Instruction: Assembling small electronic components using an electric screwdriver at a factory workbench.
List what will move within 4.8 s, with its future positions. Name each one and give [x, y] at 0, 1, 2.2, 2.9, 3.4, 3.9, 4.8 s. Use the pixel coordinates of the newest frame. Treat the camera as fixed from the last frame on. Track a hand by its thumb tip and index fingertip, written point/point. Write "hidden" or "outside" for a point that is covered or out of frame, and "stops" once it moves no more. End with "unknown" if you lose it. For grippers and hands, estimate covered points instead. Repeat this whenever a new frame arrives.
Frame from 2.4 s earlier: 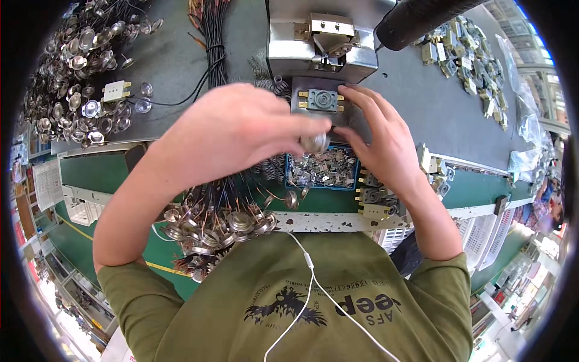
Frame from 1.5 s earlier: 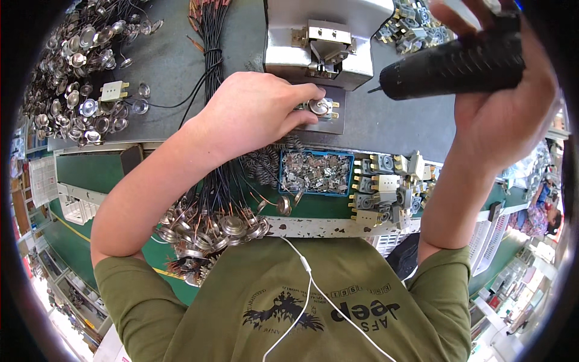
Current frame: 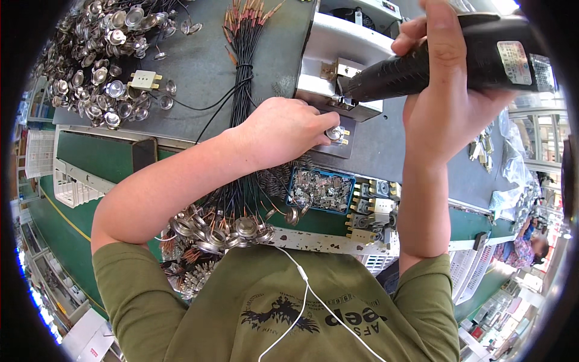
black electric screwdriver: [452, 62] [438, 106] [440, 81] stops
right hand: [432, 3]/[446, 3] [416, 65]/[421, 60] [474, 180]/[541, 183] [197, 218]/[217, 135] [192, 222]/[207, 159] [200, 213]/[222, 143] [516, 164]/[547, 145]

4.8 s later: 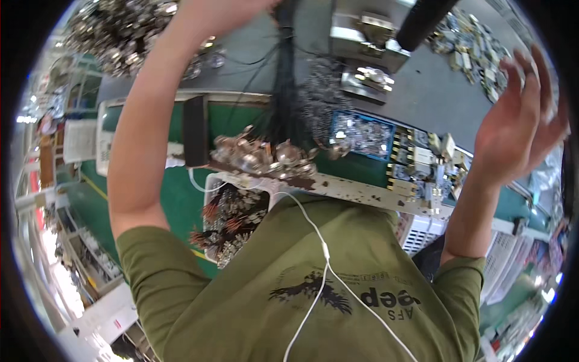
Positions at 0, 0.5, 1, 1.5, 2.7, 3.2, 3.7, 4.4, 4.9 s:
black electric screwdriver: [425, 18] [431, 41] [446, 38] [454, 48] [454, 8] outside outside [423, 10] [418, 20]
left hand: outside [367, 86]/[371, 72] [357, 93]/[368, 78] [357, 90]/[372, 75] [361, 142]/[369, 141] [355, 130]/[368, 128] [347, 82]/[346, 77] [348, 90]/[348, 83] [350, 87]/[351, 82]

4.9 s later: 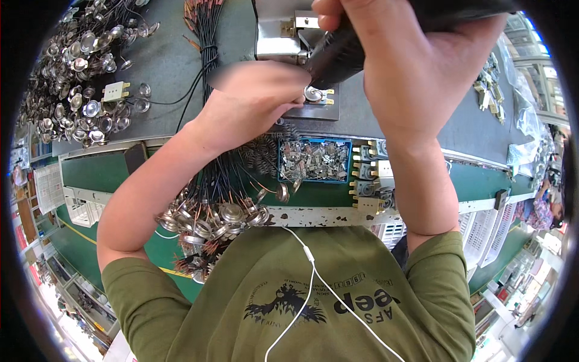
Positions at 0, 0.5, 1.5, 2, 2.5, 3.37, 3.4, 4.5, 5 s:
black electric screwdriver: [380, 27] [387, 18] [340, 6] [364, 13] [365, 6] outside outside outside outside
grey and cream thermostat body with brass terminals: [317, 96] [317, 96] [317, 96] [317, 96] [316, 94] [226, 33] [225, 34] [144, 40] [144, 40]
round metal sensor disc with black lead: [313, 93] [313, 93] [313, 93] [313, 93] [309, 93] [196, 26] [196, 27] hidden hidden
left hand: [292, 104]/[292, 99] [287, 110]/[287, 103] [294, 108]/[291, 91] [301, 107]/[294, 87] [304, 111]/[298, 92] [205, 46]/outside [206, 45]/outside [222, 76]/[218, 65] [224, 72]/[218, 62]

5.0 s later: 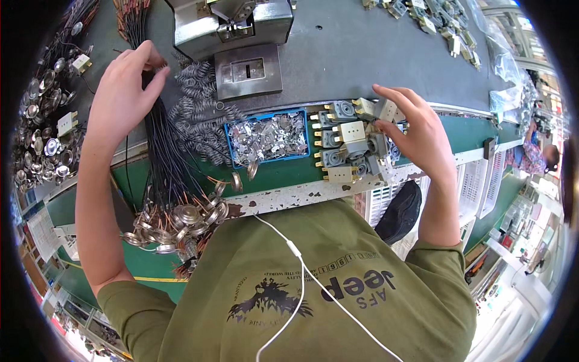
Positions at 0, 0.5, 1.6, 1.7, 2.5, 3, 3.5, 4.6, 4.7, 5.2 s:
grey and cream thermostat body with brass terminals: [389, 111] [390, 90] [251, 64] stops
left hand: [161, 70]/[153, 62] [158, 74]/[162, 60] [134, 107]/[140, 91] [142, 147]/[153, 135] [150, 158]/[157, 146] [165, 114]/[162, 106] [222, 69]/[219, 61] [196, 96]/[186, 88] [196, 95]/[186, 87] [237, 75]/[238, 67]
right hand: [384, 123]/[382, 86] [419, 115]/[391, 43] [273, 74]/[258, 63] [263, 88]/[238, 82] [254, 107]/[259, 89] [258, 154]/[244, 140] [288, 110]/[269, 87] [258, 77]/[253, 64] [260, 75]/[251, 60] [275, 126]/[266, 109]

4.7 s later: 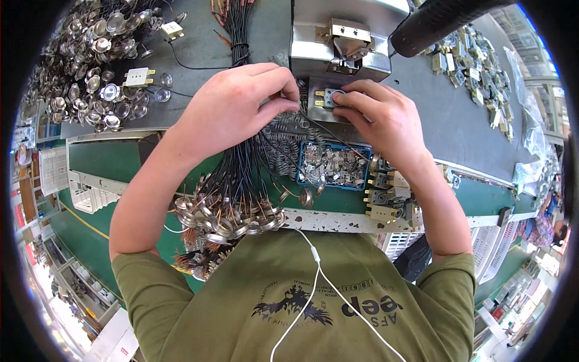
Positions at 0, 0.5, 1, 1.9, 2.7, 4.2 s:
round metal sensor disc with black lead: hidden hidden [373, 156] [368, 129] [360, 129] [355, 115]
left hand: [287, 108]/[282, 98] [326, 104]/[330, 98] [326, 108]/[332, 96] [306, 126]/[313, 118] [313, 130]/[317, 119] [310, 119]/[308, 110]
right hand: [342, 110]/[340, 95] [344, 157]/[341, 140] [357, 164]/[355, 133] [372, 129]/[351, 108] [365, 124]/[355, 114] [354, 128]/[346, 103]

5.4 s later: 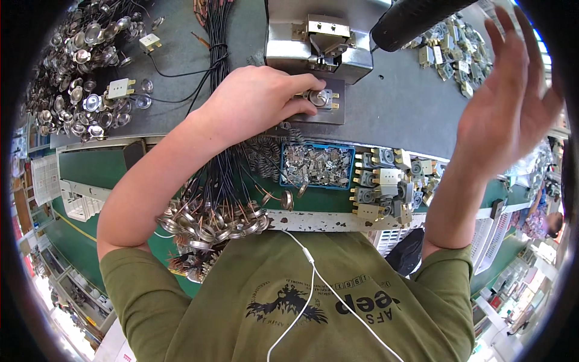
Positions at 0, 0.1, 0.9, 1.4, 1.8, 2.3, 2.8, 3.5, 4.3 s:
black electric screwdriver: [416, 18] [416, 18] [448, 15] [448, 2] outside [447, 54] [432, 51] [399, 58] [443, 65]
left hand: [312, 113]/[312, 89] [309, 113]/[310, 89] [311, 111]/[305, 93] [313, 112]/[308, 92] [314, 112]/[309, 93] [313, 108]/[310, 90] [313, 110]/[305, 91] [314, 106]/[311, 87] [311, 160]/[313, 159]

